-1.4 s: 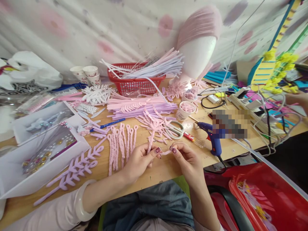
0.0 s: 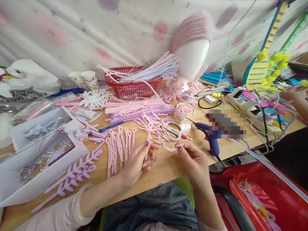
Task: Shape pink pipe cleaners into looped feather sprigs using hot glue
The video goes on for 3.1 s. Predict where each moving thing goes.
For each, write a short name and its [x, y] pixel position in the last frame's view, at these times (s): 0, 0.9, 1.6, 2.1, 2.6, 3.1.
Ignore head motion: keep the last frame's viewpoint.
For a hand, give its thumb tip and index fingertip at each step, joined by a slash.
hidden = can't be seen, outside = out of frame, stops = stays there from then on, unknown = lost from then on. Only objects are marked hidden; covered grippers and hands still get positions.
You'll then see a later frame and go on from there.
pink looped pipe cleaner sprig: [148, 144] [153, 144] stops
short pink pipe cleaner piece: [170, 150] [157, 139] stops
left hand: [151, 142]/[156, 149] [155, 146]/[160, 155] stops
right hand: [177, 147]/[176, 150] [165, 136]/[163, 139] [166, 136]/[164, 138] [163, 139]/[161, 140] stops

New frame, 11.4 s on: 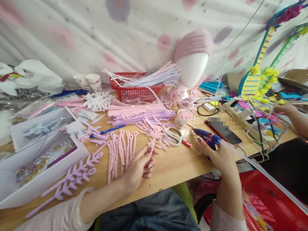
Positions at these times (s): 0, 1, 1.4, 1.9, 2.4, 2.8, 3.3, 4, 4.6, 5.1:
pink looped pipe cleaner sprig: [153, 146] [154, 147] [154, 147] [154, 147] [154, 148] [149, 144] [142, 142] [142, 141] [148, 147] [144, 146]
short pink pipe cleaner piece: [154, 138] [155, 140] [155, 139] [155, 139] [156, 140] [150, 136] [141, 133] [141, 132] [148, 137] [143, 134]
short pink pipe cleaner piece: hidden hidden hidden hidden hidden [160, 147] [160, 147] [160, 147] [161, 162] [159, 157]
blue hot glue gun: [209, 139] [184, 159] [184, 159] [184, 159] [183, 159] [215, 143] [211, 139] stops
left hand: [153, 150]/[155, 155] [156, 150]/[155, 153] [157, 151]/[156, 153] [156, 151]/[156, 153] [156, 151]/[157, 153] [154, 147]/[151, 154] [150, 144]/[144, 154] [151, 145]/[146, 154] [159, 152]/[154, 156] [156, 149]/[150, 155]
right hand: [200, 140]/[202, 141] [173, 160]/[179, 168] [172, 159]/[179, 168] [172, 160]/[179, 169] [173, 161]/[179, 168] [209, 141]/[207, 148] [227, 153]/[221, 157] [168, 150]/[166, 150] [166, 160]/[162, 163] [165, 159]/[164, 163]

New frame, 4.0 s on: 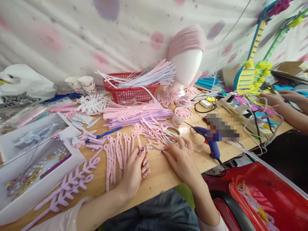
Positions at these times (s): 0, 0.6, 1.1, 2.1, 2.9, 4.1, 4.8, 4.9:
pink looped pipe cleaner sprig: [140, 144] [146, 149] [142, 148] [140, 146] [151, 147] [143, 148] stops
short pink pipe cleaner piece: [138, 134] [146, 138] [140, 136] [138, 135] [152, 136] [141, 134] stops
short pink pipe cleaner piece: [158, 148] [159, 165] [158, 160] [158, 157] [163, 144] [156, 158] [155, 157] [155, 156]
left hand: [149, 147]/[145, 157] [158, 154]/[153, 158] [154, 151]/[149, 157] [154, 149]/[149, 156] [156, 152]/[156, 161] [154, 150]/[148, 159] stops
right hand: [168, 150]/[166, 151] [165, 162]/[161, 164] [165, 160]/[163, 164] [165, 158]/[164, 160] [171, 146]/[169, 146] [160, 158]/[161, 152] [163, 156]/[160, 158] [164, 156]/[160, 157]

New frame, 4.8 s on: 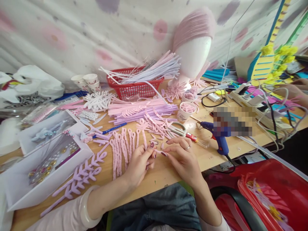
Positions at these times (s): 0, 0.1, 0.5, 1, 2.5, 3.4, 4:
pink looped pipe cleaner sprig: [145, 141] [145, 141] [145, 142] [145, 142] [159, 143] stops
short pink pipe cleaner piece: [143, 129] [143, 129] [143, 129] [143, 130] [162, 134] stops
short pink pipe cleaner piece: [158, 151] [158, 151] [160, 151] [160, 152] [163, 138] stops
left hand: [157, 144]/[151, 153] [157, 144]/[151, 153] [157, 144]/[152, 153] [157, 144]/[151, 152] [158, 147]/[159, 157] stops
right hand: [167, 151]/[164, 153] [168, 151]/[164, 152] [168, 151]/[165, 151] [167, 151]/[166, 152] [173, 137]/[170, 137] [174, 138]/[172, 140] [175, 138]/[172, 137]

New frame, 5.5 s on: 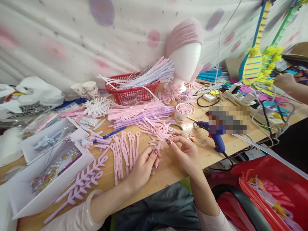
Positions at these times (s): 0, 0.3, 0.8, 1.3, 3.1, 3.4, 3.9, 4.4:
pink looped pipe cleaner sprig: [159, 146] [159, 145] [159, 146] [158, 146] [151, 141] [152, 141] stops
short pink pipe cleaner piece: [161, 137] [162, 137] [162, 137] [161, 137] [151, 131] [152, 131] stops
short pink pipe cleaner piece: [163, 141] [163, 140] [163, 140] [163, 140] [152, 135] stops
blue hot glue gun: [214, 132] [214, 132] [214, 132] [214, 132] hidden [187, 158] [180, 153] [179, 154]
left hand: [160, 148]/[159, 158] [159, 148]/[159, 158] [159, 149]/[159, 159] [159, 148]/[159, 159] [154, 145]/[155, 152] [155, 147]/[155, 155] stops

